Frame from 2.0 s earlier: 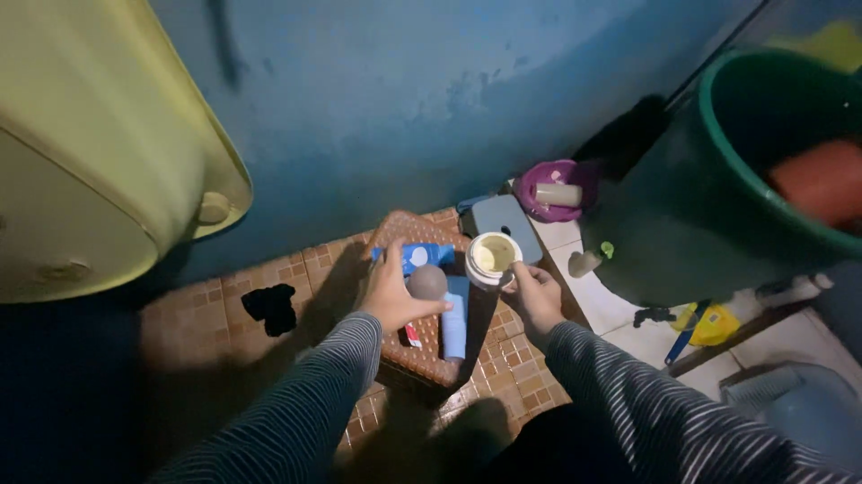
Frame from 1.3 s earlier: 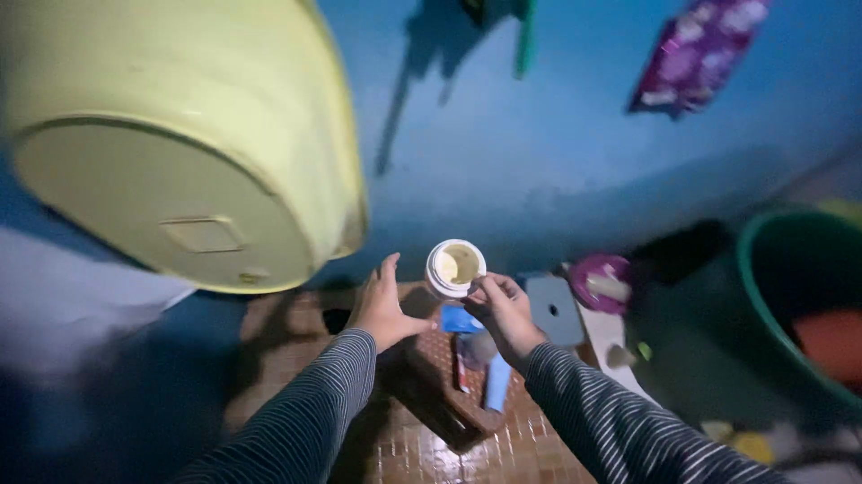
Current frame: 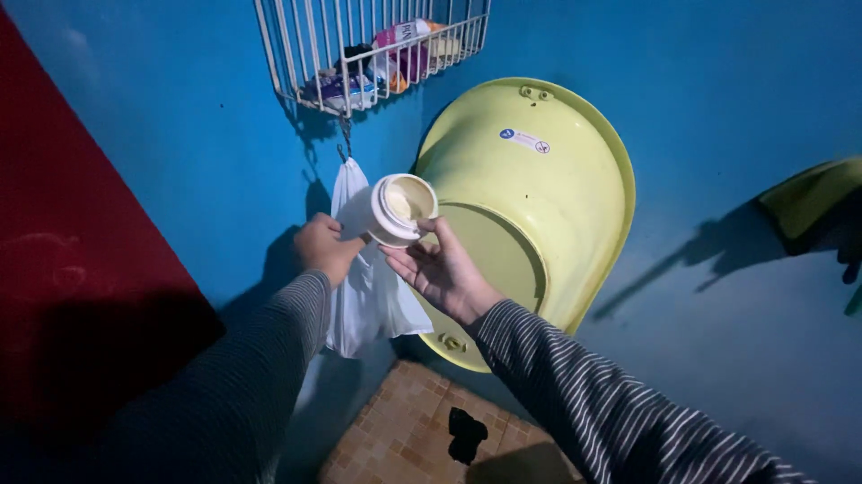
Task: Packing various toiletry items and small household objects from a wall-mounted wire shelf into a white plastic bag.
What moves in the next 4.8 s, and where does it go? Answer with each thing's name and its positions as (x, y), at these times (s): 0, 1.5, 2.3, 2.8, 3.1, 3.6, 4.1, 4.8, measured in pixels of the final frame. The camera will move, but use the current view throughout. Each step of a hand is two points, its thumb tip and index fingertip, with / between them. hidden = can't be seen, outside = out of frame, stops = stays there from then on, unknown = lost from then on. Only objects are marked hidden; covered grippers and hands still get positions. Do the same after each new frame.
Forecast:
white open jar: (401, 210) (347, 192) (326, 214) hidden hidden hidden hidden hidden
white plastic bag: (366, 276) (344, 297) (349, 290) (344, 279) (345, 280) (360, 257) stops
left hand: (363, 238)/(338, 232) (313, 241)/(313, 232) (322, 240)/(302, 214) (323, 241)/(301, 212) (345, 230)/(317, 201) (424, 155)/(418, 135) (398, 35)/(388, 30) (384, 56)/(369, 70)
right hand: (421, 220)/(394, 236) (371, 201)/(360, 210) (319, 240)/(345, 196) (343, 249)/(346, 225) (353, 247)/(353, 221) (423, 178)/(427, 157) (444, 71)/(449, 71) (399, 51)/(419, 38)

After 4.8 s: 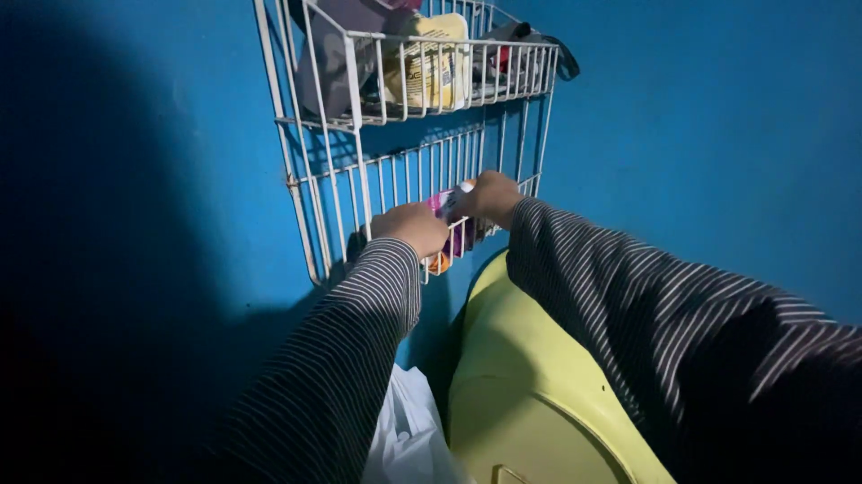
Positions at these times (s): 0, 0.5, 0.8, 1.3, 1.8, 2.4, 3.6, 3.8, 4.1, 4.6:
white plastic bag: (408, 430) (408, 430) (408, 430) (408, 430) (408, 430) (389, 482) outside outside outside outside
pink and white Pantene sachet: (448, 202) (473, 180) (533, 218) (592, 401) outside outside outside hidden hidden hidden
left hand: (441, 222)/(423, 233) (445, 231)/(424, 233) (500, 233)/(479, 215) (546, 358)/(545, 371) (480, 446)/(472, 454) (377, 415)/(367, 429) (371, 447)/(373, 461) (373, 450)/(371, 468) (370, 448)/(364, 472) (448, 345)/(427, 346)
right hand: (454, 212)/(474, 198) (477, 194)/(488, 204) (533, 226)/(528, 232) (581, 371)/(580, 381) (534, 440)/(551, 466) (472, 437)/(463, 441) (397, 478)/(405, 460) (392, 472)/(394, 460) outside (458, 306)/(455, 298)

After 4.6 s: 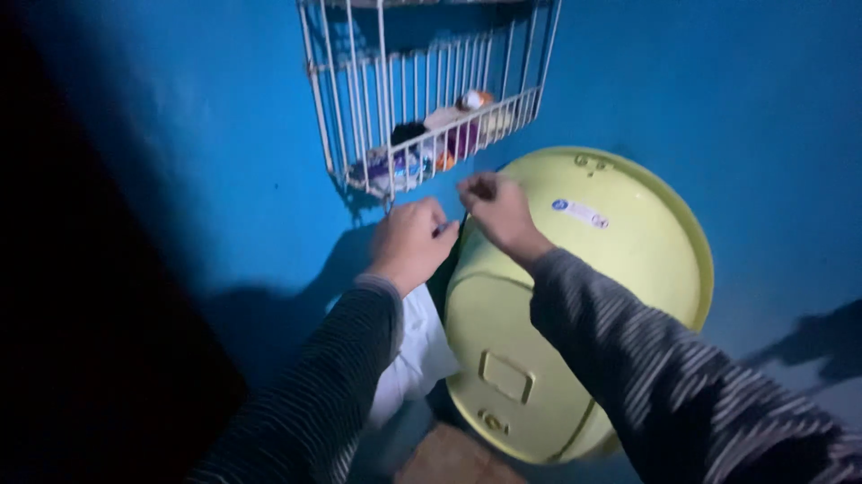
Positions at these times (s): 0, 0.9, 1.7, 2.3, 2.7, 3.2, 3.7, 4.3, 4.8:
white plastic bag: (415, 347) (415, 347) (415, 347) (415, 347) (415, 347) (415, 347) (415, 347) (415, 347) (354, 288)
purple toothpaste tube: (385, 167) (385, 167) (441, 148) (484, 181) (493, 198) (466, 203) (463, 210) (444, 279) (393, 279)
left hand: (457, 224)/(439, 226) (414, 177)/(381, 174) (422, 202)/(391, 181) (472, 220)/(455, 209) (512, 224)/(510, 233) (497, 225)/(495, 233) (478, 234)/(491, 237) (398, 278)/(364, 271) (383, 308)/(357, 296)
right hand: (465, 196)/(463, 190) (449, 126)/(459, 136) (484, 158)/(484, 163) (528, 206)/(502, 226) (539, 225)/(513, 251) (529, 236)/(499, 257) (494, 244)/(480, 249) (481, 303)/(491, 296) (419, 292)/(439, 271)

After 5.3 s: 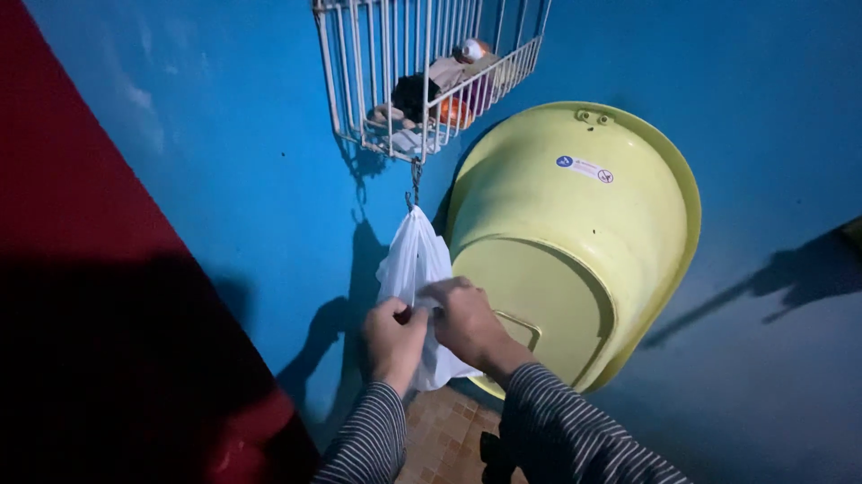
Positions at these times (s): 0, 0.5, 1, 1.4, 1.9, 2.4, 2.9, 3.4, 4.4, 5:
white plastic bag: (419, 289) (463, 337) (463, 337) (463, 337) (463, 337) (463, 337) (463, 337) (463, 337) (443, 353) (439, 337)
black cloth: (414, 95) (414, 95) (414, 95) (413, 110) (475, 16) (631, 145) (528, 260) (460, 336) hidden hidden
left hand: (423, 309)/(414, 318) (444, 239)/(428, 231) (444, 157)/(401, 113) (435, 158)/(401, 134) (434, 173)/(385, 152) (534, 204)/(535, 218) (521, 249)/(514, 236) (436, 305)/(442, 316) (441, 310)/(431, 318) (387, 151)/(379, 151)
right hand: (436, 318)/(420, 296) (484, 239)/(476, 228) (510, 111)/(504, 99) (434, 127)/(445, 118) (522, 22)/(530, 49) (667, 161)/(625, 156) (585, 255)/(573, 261) (467, 336)/(462, 332) (455, 317)/(473, 307) (466, 100)/(469, 89)

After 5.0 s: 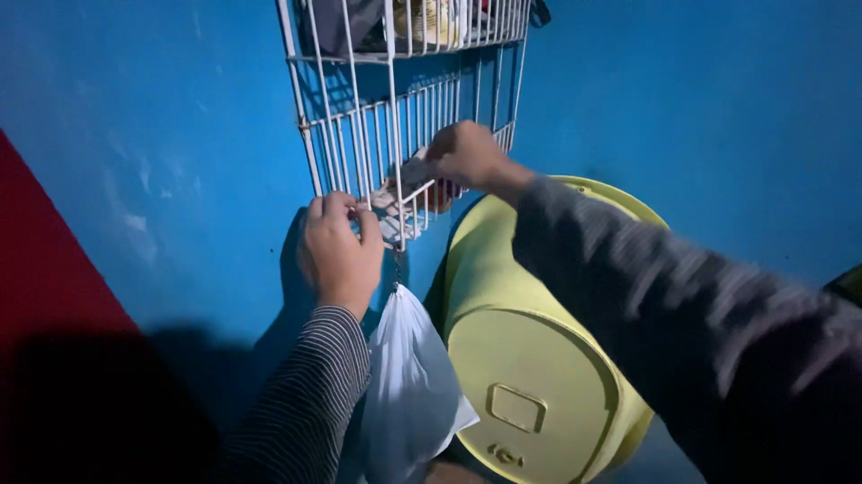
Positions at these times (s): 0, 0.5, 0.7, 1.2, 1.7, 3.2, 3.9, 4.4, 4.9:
beige cloth with orange cap: (408, 181) (397, 185) (406, 179) (411, 161) (429, 140) (614, 201) (598, 319) (557, 360) (518, 368)
left hand: (359, 207)/(353, 207) (356, 211)/(353, 209) (359, 210)/(357, 209) (365, 209)/(362, 212) (398, 198)/(375, 174) (595, 262)/(585, 253) (573, 310)/(564, 301) (562, 403)/(488, 318) (501, 380)/(507, 377)
right hand: (431, 163)/(433, 154) (424, 171)/(436, 158) (423, 175)/(438, 161) (434, 140)/(436, 136) (457, 95)/(439, 100) (638, 168)/(613, 166) (623, 278)/(595, 275) (569, 307)/(554, 296) (552, 346)/(547, 321)

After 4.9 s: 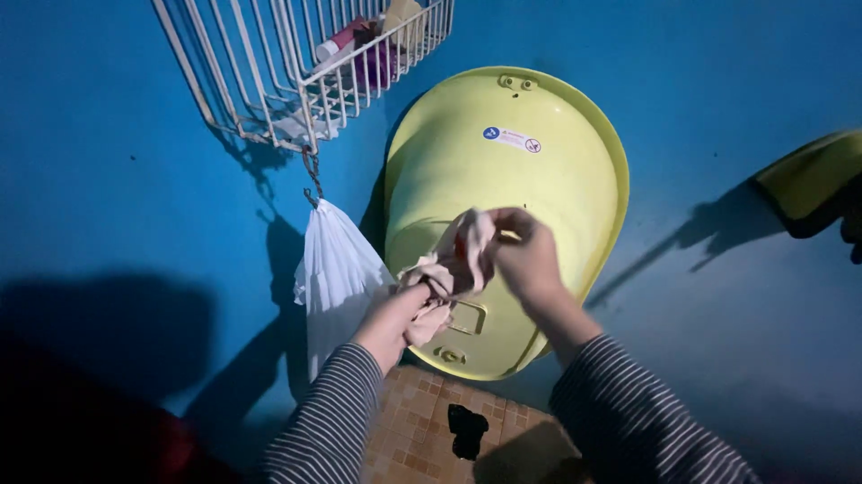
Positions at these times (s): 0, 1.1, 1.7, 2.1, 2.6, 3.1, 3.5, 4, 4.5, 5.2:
white plastic bag: (338, 285) (354, 299) (357, 329) (341, 305) (344, 313) (354, 313) (353, 306) (374, 285) (426, 323) (426, 323)
beige cloth with orange cap: (448, 273) (435, 265) (362, 279) (350, 286) (345, 286) (351, 283) hidden hidden hidden hidden
left hand: (435, 286)/(443, 283) (364, 277)/(356, 314) (352, 306)/(359, 299) (351, 306)/(355, 320) (340, 306)/(340, 320) (346, 299)/(339, 320) (342, 301)/(335, 316) (371, 251)/(360, 259) (477, 119)/(466, 100) outside
right hand: (486, 249)/(483, 224) (482, 246)/(455, 251) (377, 272)/(371, 254) (357, 298)/(336, 267) (331, 279)/(344, 268) (337, 290)/(358, 282) (368, 285)/(374, 285) (410, 251)/(406, 248) (475, 130)/(469, 141) (487, 64)/(483, 74)

